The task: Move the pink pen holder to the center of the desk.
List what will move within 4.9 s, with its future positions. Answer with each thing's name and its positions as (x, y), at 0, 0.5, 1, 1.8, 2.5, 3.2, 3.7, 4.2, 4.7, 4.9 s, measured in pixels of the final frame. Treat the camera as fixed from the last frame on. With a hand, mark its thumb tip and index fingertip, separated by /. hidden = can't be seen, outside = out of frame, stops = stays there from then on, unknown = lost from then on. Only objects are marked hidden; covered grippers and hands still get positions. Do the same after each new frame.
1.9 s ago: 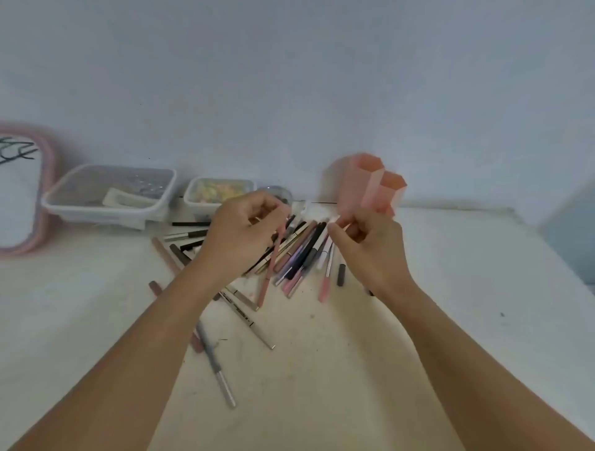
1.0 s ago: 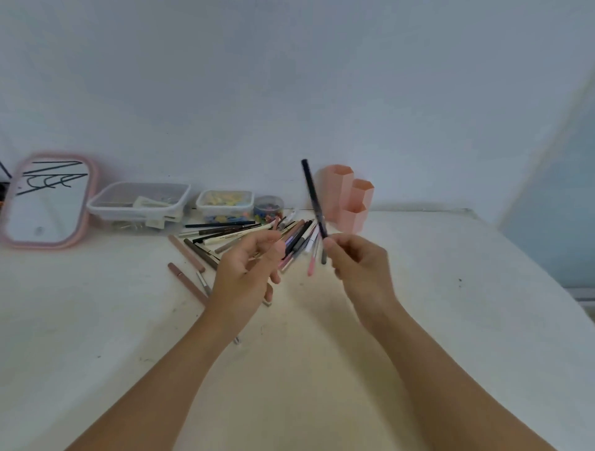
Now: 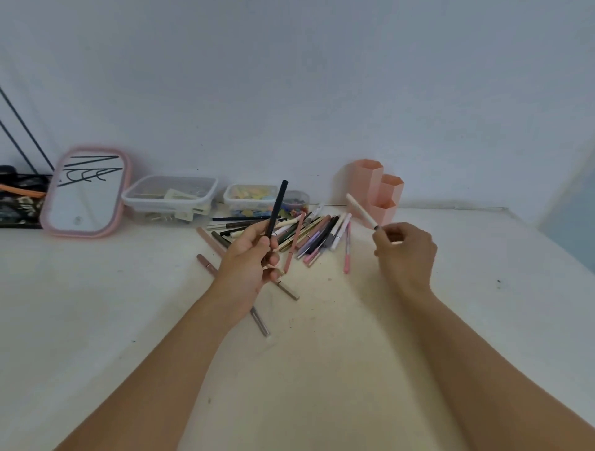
long black pen: (276, 212) (325, 231) (313, 253) (270, 216) (278, 216) (263, 203) (311, 224) (273, 207) (254, 205) (249, 208)
white pen with gray cap: (363, 213) (319, 251) (317, 262) (278, 216) (287, 219) hidden hidden hidden hidden hidden
silver pen with pink cap: (348, 249) hidden hidden (362, 224) (270, 220) (273, 218) (299, 226) (272, 216) (253, 211) (243, 209)
thick white pen: (341, 232) (341, 232) (341, 232) (341, 232) (341, 232) (364, 224) (316, 268) (279, 223) (261, 220) (256, 216)
cream pen with dark cap: hidden hidden hidden (346, 237) (346, 237) (346, 237) (346, 237) (346, 237) (349, 229) (359, 186)
left hand: (268, 241)/(278, 222) (323, 263)/(326, 263) (315, 272)/(329, 273) (281, 234)/(294, 237) (286, 237)/(297, 252) (270, 220)/(284, 246) (303, 240)/(319, 267) (299, 237)/(288, 258) (284, 232)/(271, 253) (283, 227)/(274, 250)
right hand: (381, 235)/(376, 235) (335, 239)/(330, 242) (327, 237)/(325, 256) (372, 251)/(381, 266) (287, 272)/(284, 285) (379, 244)/(378, 253) (335, 238)/(331, 247) (352, 241)/(360, 242) (360, 236)/(366, 250) (374, 213)/(366, 222)

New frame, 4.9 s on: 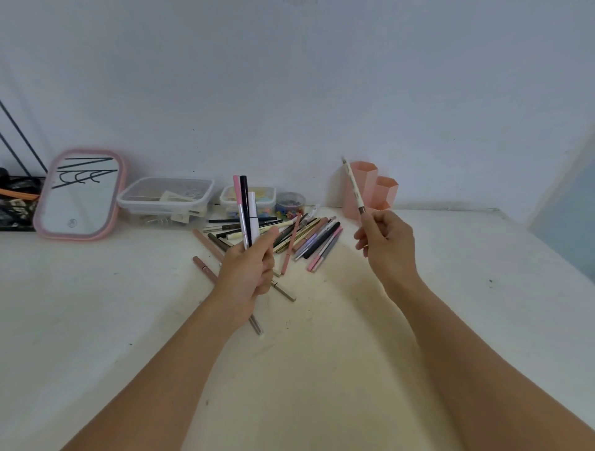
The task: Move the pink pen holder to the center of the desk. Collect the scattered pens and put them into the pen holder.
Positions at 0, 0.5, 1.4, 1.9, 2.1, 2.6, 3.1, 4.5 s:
long black pen: (245, 210) (244, 212) (246, 213) (250, 213) (248, 215) (229, 210) (248, 214) (255, 211)
silver pen with pink cap: (240, 211) (239, 213) (250, 214) (259, 213) (258, 215) (237, 207) (258, 213) hidden
cream pen with dark cap: (354, 188) (263, 239) (263, 220) (280, 213) (280, 212) (253, 216) hidden hidden
gray pencil with silver cap: (327, 250) (338, 249) (353, 248) (295, 221) (277, 231) (252, 230) (273, 216) hidden
silver pen with pink cap: (322, 250) (322, 250) (322, 250) (322, 250) (322, 250) (343, 255) (351, 241) (274, 200)
left hand: (279, 229)/(270, 252) (276, 232)/(270, 256) (283, 233)/(272, 254) (283, 224)/(296, 243) (289, 227)/(295, 246) (267, 230)/(270, 240) (285, 243)/(283, 242) (293, 231)/(283, 247)
right hand: (369, 214)/(361, 223) (281, 257)/(287, 275) (344, 260)/(356, 266) (299, 235)/(300, 256) (284, 249)/(287, 269) (334, 262)/(343, 273) (344, 255)/(360, 263) (382, 221)/(380, 220)

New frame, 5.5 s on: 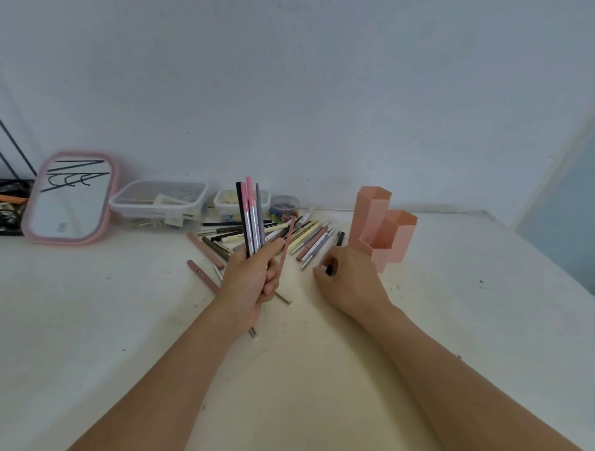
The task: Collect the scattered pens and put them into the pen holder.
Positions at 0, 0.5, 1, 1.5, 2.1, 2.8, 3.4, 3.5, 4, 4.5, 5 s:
long black pen: (243, 219) (252, 222) (244, 220) (240, 219) (243, 222) (237, 221) (232, 220) (232, 221) (238, 221) (244, 222) (231, 222)
black pen: (336, 252) (325, 227) (266, 230) (263, 218) (263, 221) (257, 220) (252, 219) (252, 219) (258, 227) hidden hidden
purple pen: hidden hidden (340, 244) (337, 251) (316, 244) (260, 241) hidden hidden hidden hidden hidden
silver pen: (317, 249) (317, 249) (317, 249) (317, 249) (317, 249) (317, 249) (331, 248) (336, 250) (338, 253) (283, 231) (257, 239)
left hand: (283, 241)/(270, 260) (290, 233)/(291, 256) (288, 244)/(283, 260) (285, 235)/(282, 249) (290, 237)/(280, 266) (282, 239)/(281, 259) (280, 239)/(267, 262) (280, 238)/(266, 261) (283, 238)/(277, 264) (302, 252)/(292, 255) (279, 236)/(279, 251)
right hand: (321, 267)/(324, 275) (325, 258)/(322, 258) (275, 270)/(291, 278) (334, 268)/(351, 274) (318, 263)/(325, 284) (304, 263)/(302, 256) (326, 267)/(339, 276) (332, 266)/(341, 274) (333, 271)/(344, 278) (278, 276)/(281, 290) (308, 264)/(309, 250)

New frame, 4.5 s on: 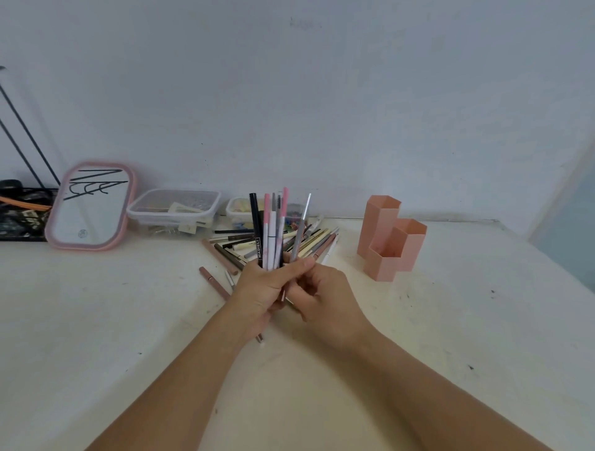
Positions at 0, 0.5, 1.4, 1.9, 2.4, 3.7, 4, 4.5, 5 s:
long black pen: (257, 230) (244, 230) (249, 230) (297, 240) (320, 239) (247, 230) (298, 245) (318, 249) (336, 253)
silver pen: (298, 240) (272, 247) hidden hidden hidden hidden hidden hidden hidden
slim white pencil: (328, 249) (331, 252) (337, 257) (338, 284) (343, 266) (274, 228) hidden hidden hidden
rose-brown pencil: (324, 246) (324, 246) (324, 246) hidden hidden (331, 238) (328, 275) (344, 256) (360, 256)
left hand: (313, 260)/(303, 263) (290, 244)/(290, 258) (290, 246)/(285, 254) (329, 265)/(341, 288) (342, 294)/(342, 298) (292, 247)/(293, 266) (338, 279)/(334, 295) (328, 298)/(333, 285) (302, 271)/(304, 258)
right hand: (289, 283)/(292, 297) (317, 271)/(319, 258) (360, 268)/(363, 278) (340, 245)/(342, 267) (308, 258)/(292, 272) (361, 228)/(358, 220) (326, 248)/(320, 235) (297, 255)/(291, 268) (319, 255)/(324, 271)

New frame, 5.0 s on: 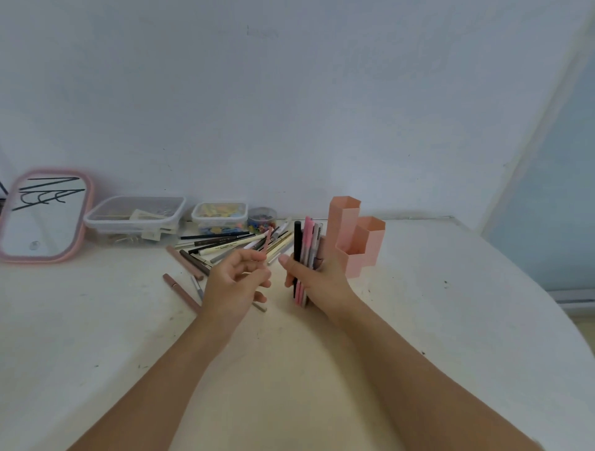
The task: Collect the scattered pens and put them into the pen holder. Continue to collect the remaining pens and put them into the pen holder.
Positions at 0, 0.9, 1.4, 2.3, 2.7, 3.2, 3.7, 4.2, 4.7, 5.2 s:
pink hexagonal pen holder: (353, 236) (310, 266) (308, 266) (320, 257) (340, 241) stops
long black pen: (297, 253) (390, 195) (341, 217) hidden hidden hidden hidden hidden hidden hidden
rose-brown pencil: (319, 255) (417, 204) (362, 223) hidden hidden hidden hidden hidden hidden hidden
gray pencil with clear cap: hidden hidden hidden hidden (285, 246) (285, 246) (291, 252) (296, 253) (266, 247) (209, 232)
salmon pink pencil: (260, 256) (260, 256) (260, 256) (260, 256) (260, 256) (260, 256) (260, 256) (259, 255) (180, 269) (158, 268)
left hand: (266, 273)/(267, 259) (299, 276)/(272, 235) (299, 288)/(278, 241) (298, 284)/(287, 245) (245, 254)/(243, 250) (229, 260)/(226, 260) (249, 266)/(240, 266) (255, 267)/(250, 275) (198, 277)/(192, 290) (230, 247)/(236, 264)
right hand: (282, 256)/(287, 271) (374, 184)/(370, 201) (324, 218)/(319, 225) (329, 250)/(335, 235) (357, 224)/(386, 213) (274, 270)/(271, 254) (291, 271)/(296, 268) (290, 272)/(297, 280) (272, 269)/(280, 288) (230, 285)/(238, 298)

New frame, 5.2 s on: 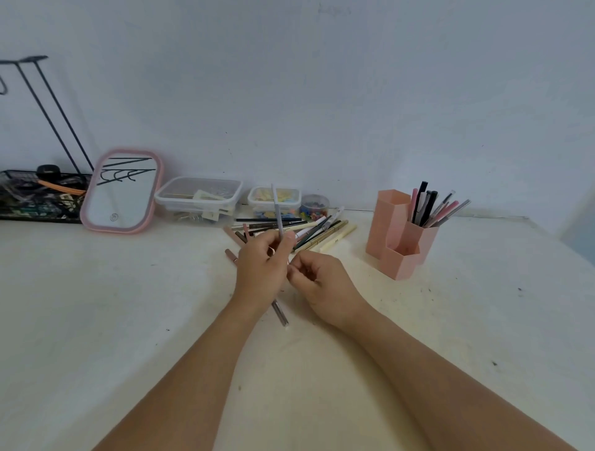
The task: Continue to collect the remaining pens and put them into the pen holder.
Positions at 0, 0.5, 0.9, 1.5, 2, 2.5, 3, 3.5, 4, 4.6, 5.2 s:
gray pencil with clear cap: (278, 214) (263, 201) (268, 204) (286, 196) (214, 208) (224, 206) (249, 193) (238, 190) (244, 192) (235, 193) (241, 190)
pale yellow pen: (338, 238) (338, 238) (343, 246) (280, 207) (221, 215) (234, 213) (243, 212) (236, 212) (247, 212) (241, 212) (242, 215)
dark green pencil: (318, 235) (318, 235) (318, 235) hidden hidden hidden (319, 247) (291, 214) (255, 228) (247, 206) (251, 209)
white pen with lettering: hidden hidden hidden hidden (303, 233) (303, 233) (303, 233) (303, 233) (303, 233) (303, 233) (280, 221)
left hand: (289, 231)/(293, 249) (265, 222)/(275, 241) (273, 227)/(277, 245) (295, 227)/(300, 244) (235, 235)/(241, 238) (241, 232)/(246, 242) (253, 227)/(254, 250) (248, 225)/(255, 239) (264, 232)/(268, 241) (256, 229)/(259, 245) (262, 231)/(272, 242)
right hand: (288, 269)/(295, 283) (318, 256)/(325, 249) (346, 264)/(352, 257) (293, 250)/(287, 243) (322, 252)/(315, 231) (303, 246)/(297, 232) (320, 245)/(319, 249) (291, 234)/(292, 231) (258, 251)/(264, 248) (318, 233)/(326, 229) (295, 183)/(296, 199)

